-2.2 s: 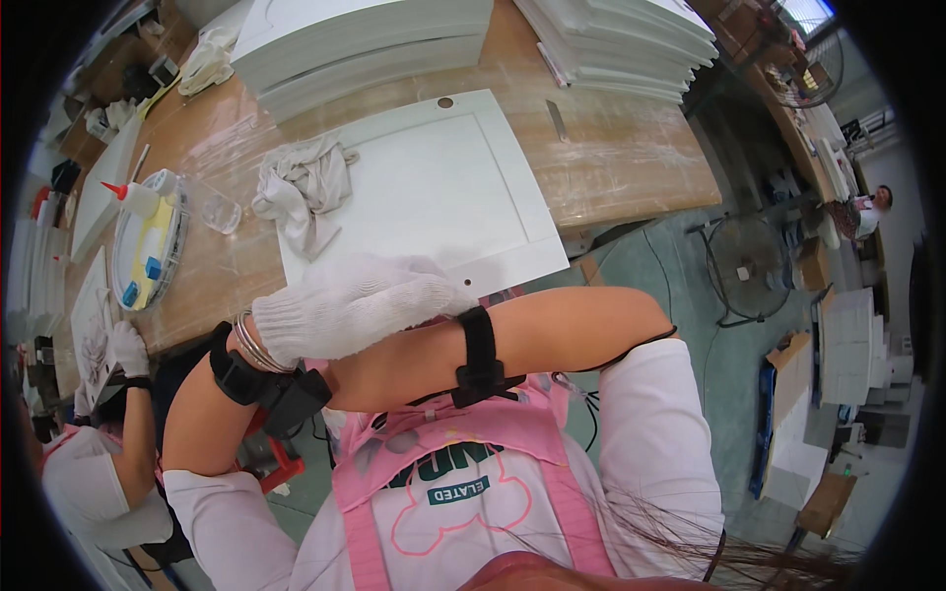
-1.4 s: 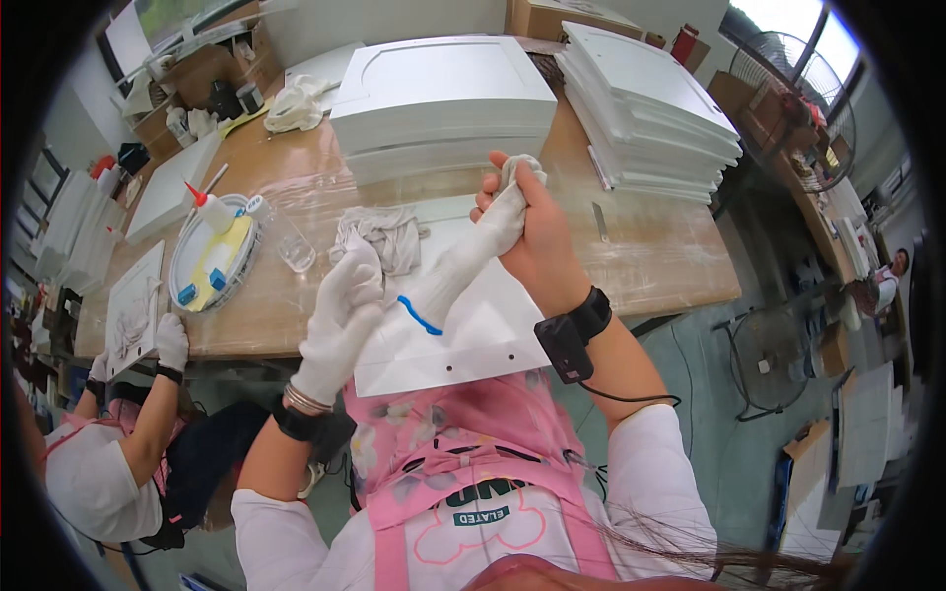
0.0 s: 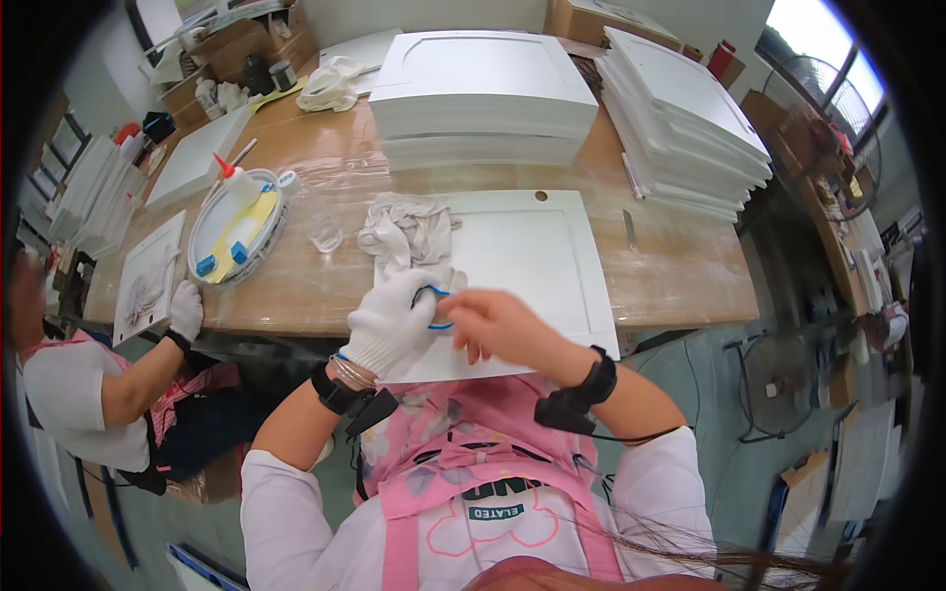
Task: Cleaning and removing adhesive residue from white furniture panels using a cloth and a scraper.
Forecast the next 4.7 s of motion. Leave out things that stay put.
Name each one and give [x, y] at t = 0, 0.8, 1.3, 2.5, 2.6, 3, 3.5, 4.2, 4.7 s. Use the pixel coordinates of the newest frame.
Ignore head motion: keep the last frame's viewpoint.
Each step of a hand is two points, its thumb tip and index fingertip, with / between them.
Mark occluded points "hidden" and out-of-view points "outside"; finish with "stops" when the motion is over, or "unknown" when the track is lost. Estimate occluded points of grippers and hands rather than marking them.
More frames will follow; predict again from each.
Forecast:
white cleaning cloth: [408, 233] [408, 233] [408, 233] [408, 233] [408, 233] [408, 233] [394, 257] [402, 233] [392, 275]
white cabinet door panel: [503, 273] [503, 273] [503, 273] [503, 273] [503, 273] [503, 273] [450, 258] [467, 266] [475, 269]
left hand: [424, 292]/[428, 279] [466, 284]/[467, 271] [504, 319]/[515, 302] [511, 315]/[502, 311] [508, 301]/[496, 295] [460, 319]/[460, 309] [403, 363]/[415, 356] [405, 364]/[419, 358] [398, 358]/[412, 353]
right hand: [456, 306]/[441, 303] [437, 262]/[429, 261] [487, 180]/[435, 188] [487, 165]/[489, 139] [510, 161]/[487, 146] [484, 148]/[457, 141] [376, 260]/[373, 233] [387, 240]/[385, 212] [384, 263]/[376, 248]

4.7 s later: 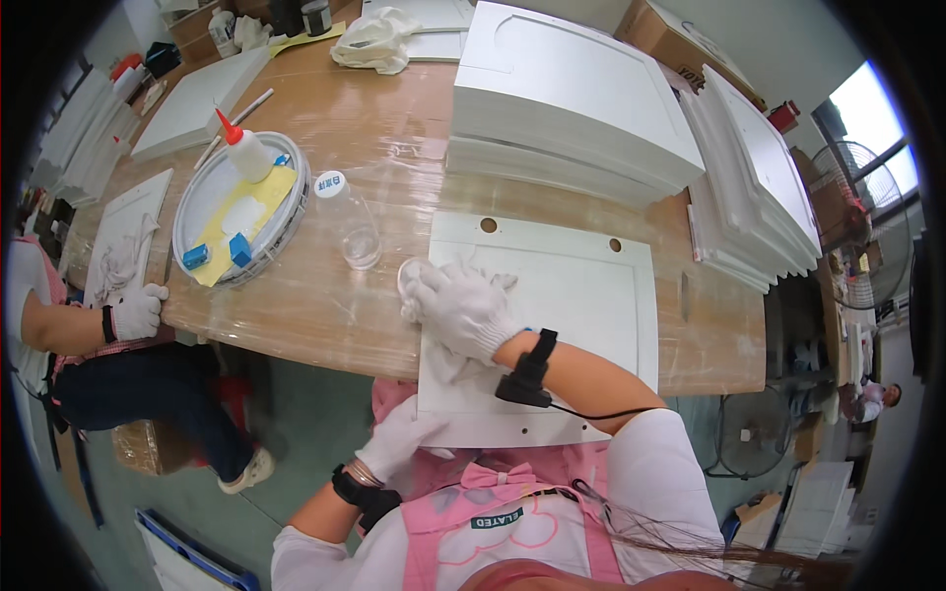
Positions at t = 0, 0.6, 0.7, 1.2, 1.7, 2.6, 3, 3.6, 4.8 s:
white cleaning cloth: [440, 313] [548, 301] [554, 310] [573, 314] [577, 313] [499, 289] [462, 325] [461, 245] [504, 268]
clear plastic bottle: [349, 222] [330, 212] [328, 206] [392, 277] [398, 250] [355, 235] stops
left hand: [437, 410]/[449, 399] [369, 239]/[313, 207] [369, 238]/[315, 205] [352, 284]/[371, 239] [355, 259]/[369, 221] [369, 299]/[332, 270] [446, 421]/[455, 422] [448, 422]/[459, 421] [437, 419]/[444, 413]
right hand: [432, 296]/[423, 275] [542, 297]/[536, 266] [547, 304]/[538, 273] [555, 289]/[546, 275] [558, 286]/[550, 273] [485, 250]/[492, 228] [452, 293]/[445, 280] [451, 238]/[448, 231] [498, 232]/[501, 226]

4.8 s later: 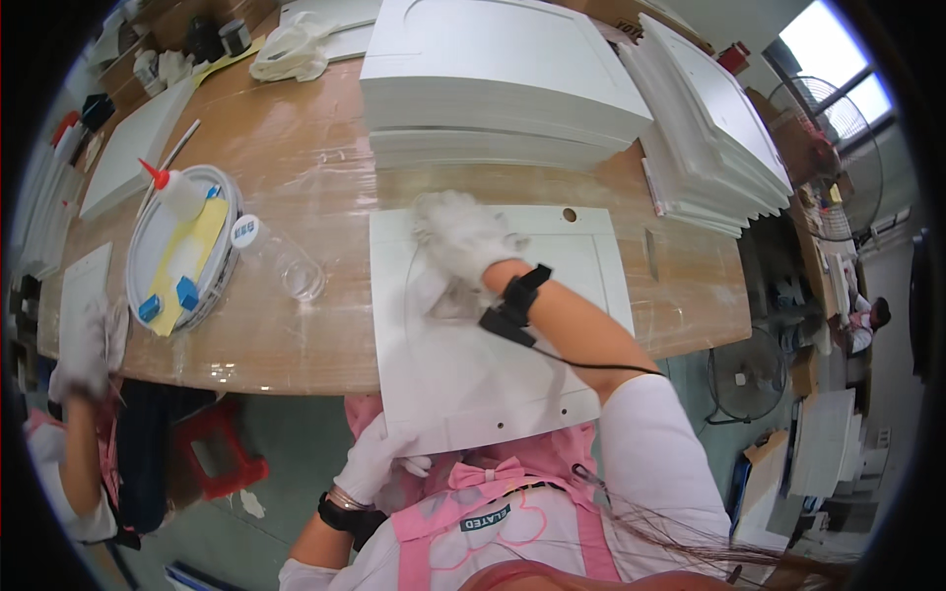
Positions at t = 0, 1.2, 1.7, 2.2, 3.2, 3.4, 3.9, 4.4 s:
white cleaning cloth: [448, 259] [476, 435] [434, 372] [623, 300] [595, 296] [597, 301] [601, 347] [602, 345]
small blue block with white tip: [186, 293] [186, 293] [186, 293] [186, 293] [246, 393] [299, 431] [361, 450] [362, 450]
white cabinet door panel: [495, 325] [494, 303] [505, 304] [490, 303] stops
left hand: [408, 427]/[416, 418] [355, 401]/[409, 398] [379, 410]/[389, 406] [362, 411]/[367, 400] [244, 411]/[226, 365] [292, 449]/[270, 400] [374, 455]/[345, 430] [377, 453]/[352, 435]
right hand: [436, 223]/[439, 215] [476, 468]/[454, 457] [423, 368]/[411, 328] [635, 270]/[631, 245] [609, 296]/[592, 265] [609, 292]/[594, 265] [607, 343]/[607, 320] [607, 343]/[607, 319]

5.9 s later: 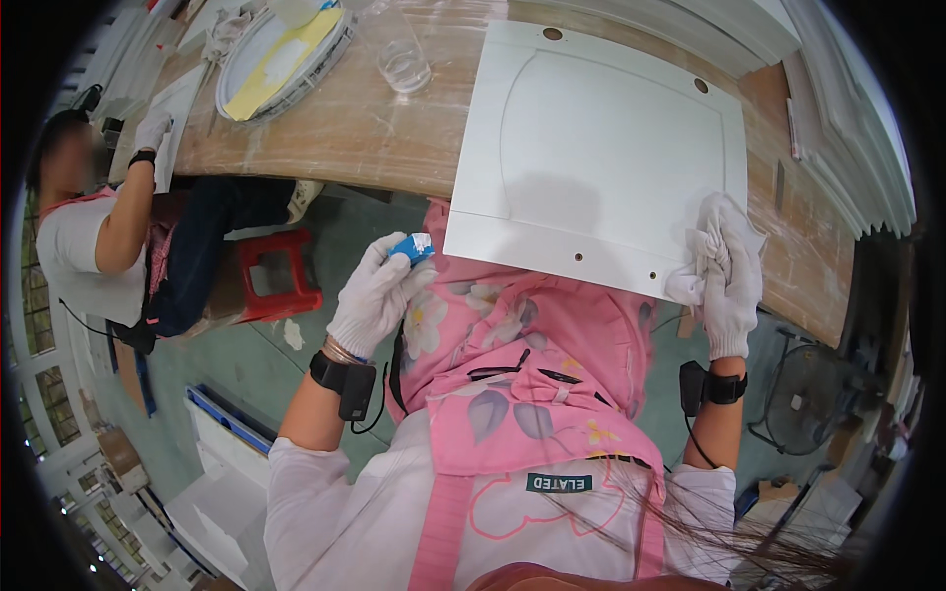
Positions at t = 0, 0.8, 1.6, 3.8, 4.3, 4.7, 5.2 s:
small blue block with white tip: [414, 248] [430, 250] [417, 261] [434, 250] [429, 262] [406, 258] [419, 266]
left hand: [395, 255]/[402, 235] [415, 257]/[422, 235] [420, 282]/[402, 252] [434, 266]/[423, 227] [422, 281]/[425, 243] [400, 281]/[384, 251] [427, 289]/[402, 270]

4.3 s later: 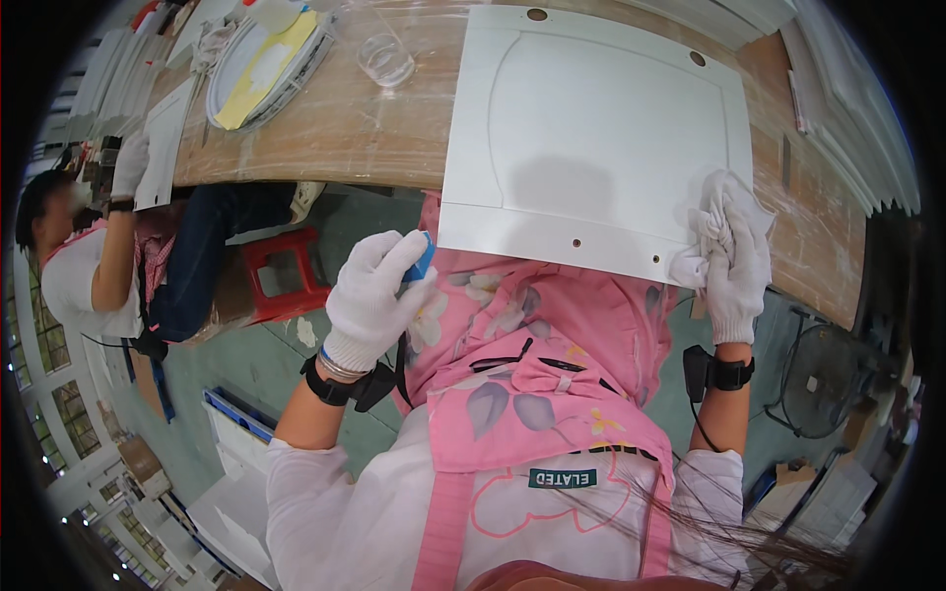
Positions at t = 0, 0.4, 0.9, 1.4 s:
small blue block with white tip: [421, 256] [400, 253] [414, 260] [426, 261]
left hand: [418, 274]/[417, 237] [397, 276]/[381, 246] [426, 282]/[400, 265] [439, 280]/[408, 278]

